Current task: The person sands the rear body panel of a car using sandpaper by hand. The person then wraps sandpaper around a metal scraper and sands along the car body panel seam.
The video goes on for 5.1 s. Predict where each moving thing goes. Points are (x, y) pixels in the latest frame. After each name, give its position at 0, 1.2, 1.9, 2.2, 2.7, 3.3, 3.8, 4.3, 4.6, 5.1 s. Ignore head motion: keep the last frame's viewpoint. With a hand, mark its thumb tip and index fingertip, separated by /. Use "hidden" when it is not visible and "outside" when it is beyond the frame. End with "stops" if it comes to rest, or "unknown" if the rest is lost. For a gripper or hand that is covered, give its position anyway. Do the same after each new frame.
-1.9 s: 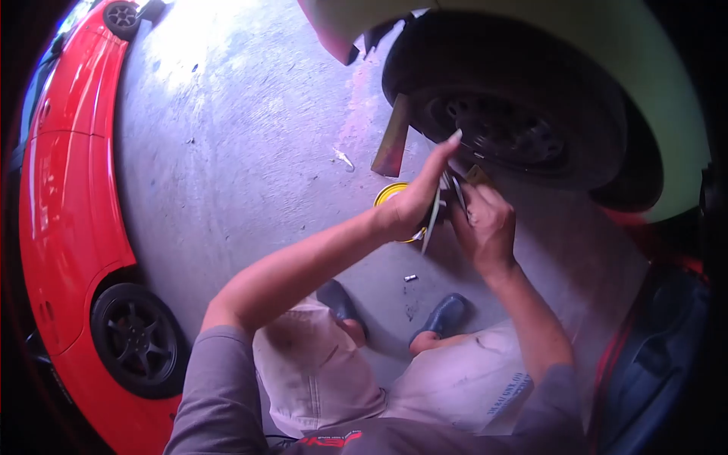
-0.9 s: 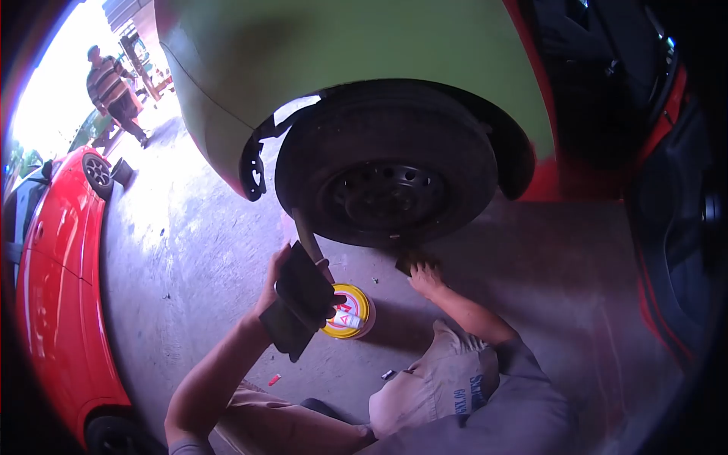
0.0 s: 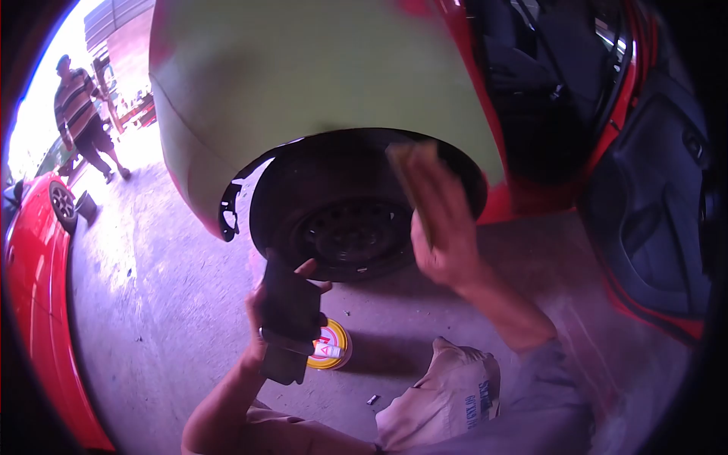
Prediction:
yellow-brown sandpaper sheet: (414, 182) (457, 102) (436, 50) outside outside outside (179, 147) (362, 281) hidden hidden
stack of metal scrapers: (289, 321) (286, 324) (297, 328) (299, 330) (298, 334) (302, 332) (280, 309) (259, 308) (230, 298) (207, 287)
single metal scraper: hidden hidden hidden hidden hidden hidden hidden hidden (253, 305) (212, 344)
left hand: (261, 281)/(307, 263) (254, 278)/(300, 268) (272, 284)/(319, 276) (276, 287)/(320, 277) (278, 290)/(327, 280) (287, 290)/(338, 278) (253, 268)/(305, 250) (205, 269)/(270, 259) (178, 270)/(228, 246) (153, 278)/(200, 246)
right hand: (418, 216)/(413, 163) (435, 121)/(460, 80) (420, 72)/(442, 42) (385, 2)/outside (351, 10)/outside outside (195, 184)/(176, 153) (365, 297)/(371, 278) (281, 334)/(255, 291) (249, 348)/(232, 342)

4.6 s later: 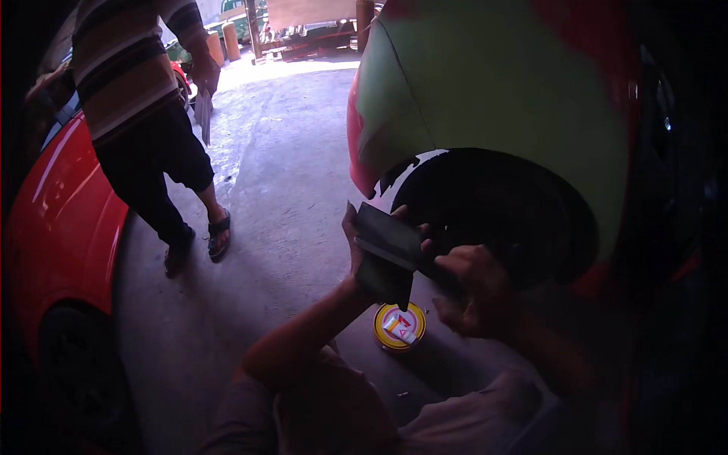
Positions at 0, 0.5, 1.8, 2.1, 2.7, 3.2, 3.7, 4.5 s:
stack of metal scrapers: (387, 254) (364, 234) (407, 235) (418, 239) (416, 240) (430, 245) (426, 244) (428, 255)
single metal scraper: (430, 271) (383, 289) outside outside outside outside outside outside
left hand: (346, 207)/(408, 210) (315, 202)/(369, 196) (404, 226)/(422, 220) (417, 231)/(431, 224) (414, 234)/(428, 225) (433, 244)/(443, 232) (430, 243)/(437, 231) (421, 231)/(435, 230)
right hand: (436, 303)/(443, 261) (413, 304)/(419, 294) outside outside outside outside outside outside

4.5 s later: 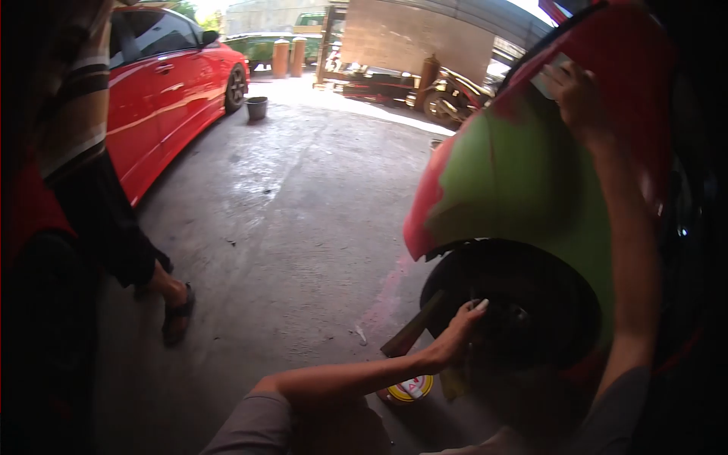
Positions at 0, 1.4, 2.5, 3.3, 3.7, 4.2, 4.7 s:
yellow-brown sandpaper sheet: (454, 384) (454, 384) (517, 319) (524, 232) (530, 205) (528, 243) (526, 259)
stack of metal scrapers: (475, 324) (436, 323) (460, 333) (475, 343) (481, 357) (482, 361) (481, 366)
left hand: (481, 304)/(481, 304) (441, 289)/(447, 305) (463, 320)/(485, 313) (494, 347)/(475, 324) (496, 366)/(475, 339) (496, 370)/(475, 347) (495, 376)/(474, 350)
right hand: (561, 92)/(545, 73) (450, 402)/(462, 386) (514, 328)/(508, 310) (504, 237)/(495, 213) (507, 211)/(499, 184) (508, 248)/(499, 222) (505, 264)/(498, 239)

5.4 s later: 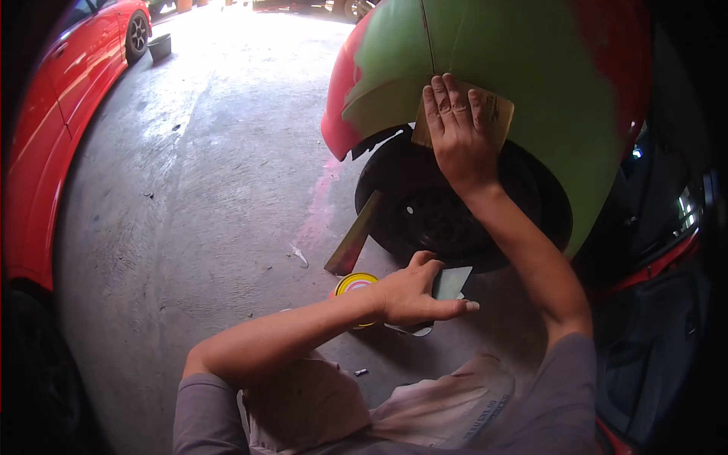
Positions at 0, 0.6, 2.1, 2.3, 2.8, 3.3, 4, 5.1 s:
yellow-brown sandpaper sheet: (466, 117) (475, 122) (543, 36) (500, 125) (524, 123) (573, 108) (475, 96) (574, 172)
stack of metal scrapers: (445, 292) (444, 300) (446, 303) (445, 301) (445, 298) (445, 299) (439, 304) (430, 296)
left hand: (467, 309)/(430, 274) (464, 321)/(432, 281) (470, 326)/(438, 279) (466, 322)/(438, 274) (470, 324)/(443, 275) (472, 322)/(440, 274) (459, 328)/(436, 281) (461, 321)/(423, 274)
right hand: (438, 125)/(432, 89) (451, 126)/(447, 92) (509, 39)/(513, 3) (497, 133)/(490, 92) (527, 153)/(518, 114) (565, 128)/(570, 94) (468, 114)/(477, 83) (548, 173)/(569, 157)

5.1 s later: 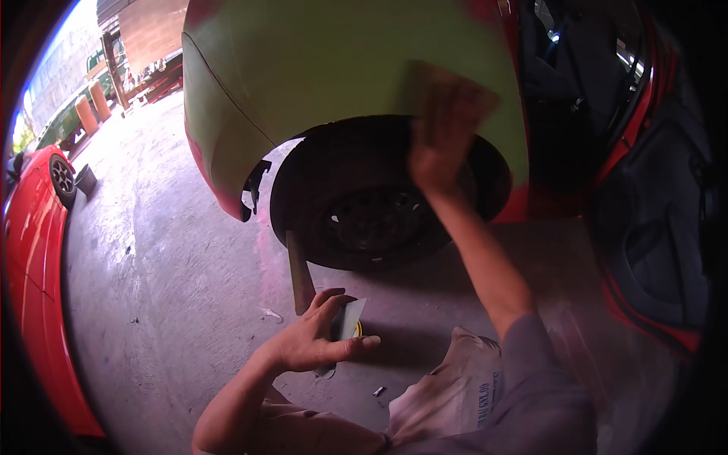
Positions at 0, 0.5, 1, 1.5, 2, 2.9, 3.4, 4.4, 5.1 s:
yellow-brown sandpaper sheet: (452, 100) (484, 127) (467, 86) (513, 147) (502, 143) (515, 121) (523, 111) (512, 196) (497, 196)
stack of metal scrapers: (345, 326) (336, 328) (345, 328) (351, 332) (348, 325) (353, 324) (356, 324) (365, 326) (371, 325)
left hand: (374, 347)/(342, 299) (372, 344)/(335, 300) (387, 339)/(340, 300) (396, 344)/(344, 303) (382, 334)/(345, 298) (395, 333)/(344, 295) (404, 334)/(344, 296) (404, 335)/(360, 301) (408, 336)/(365, 300)
right hand: (416, 123)/(434, 87) (461, 144)/(481, 115) (454, 114)/(479, 81) (498, 154)/(528, 131) (496, 156)/(511, 126) (511, 150)/(513, 118) (519, 140)/(520, 107) (502, 210)/(508, 188) (491, 208)/(502, 183)

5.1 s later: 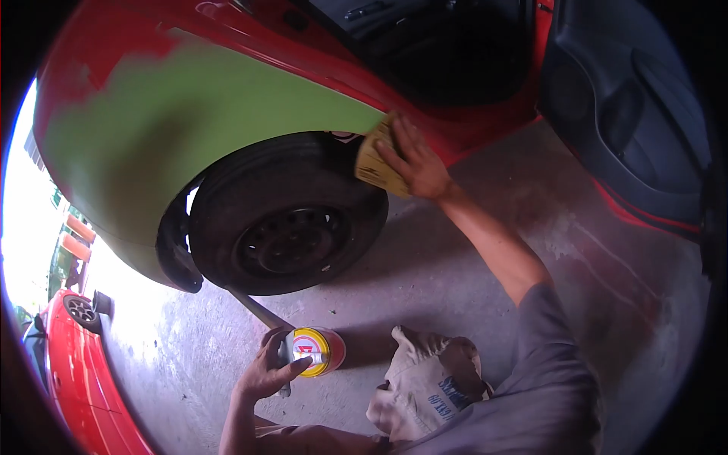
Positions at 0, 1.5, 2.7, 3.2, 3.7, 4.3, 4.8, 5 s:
yellow-brown sandpaper sheet: (383, 157) (383, 156) (345, 139) (146, 117) (135, 129) (119, 194) (121, 217) (100, 211)
stack of metal scrapers: (284, 356) (292, 358) (288, 363) (296, 361) (289, 370) (273, 381) (279, 379) (284, 381)
left hand: (312, 362)/(287, 329) (316, 364)/(294, 331) (316, 373)/(285, 338) (318, 374)/(289, 335) (310, 391)/(284, 343) (289, 405)/(271, 353) (291, 405)/(276, 349) (296, 410)/(279, 351)
right hand: (390, 172)/(375, 143) (378, 170)/(397, 128) (351, 161)/(324, 110) (176, 115)/(131, 68) (162, 142)/(135, 79) (152, 197)/(108, 165) (149, 221)/(115, 191) (124, 219)/(82, 192)

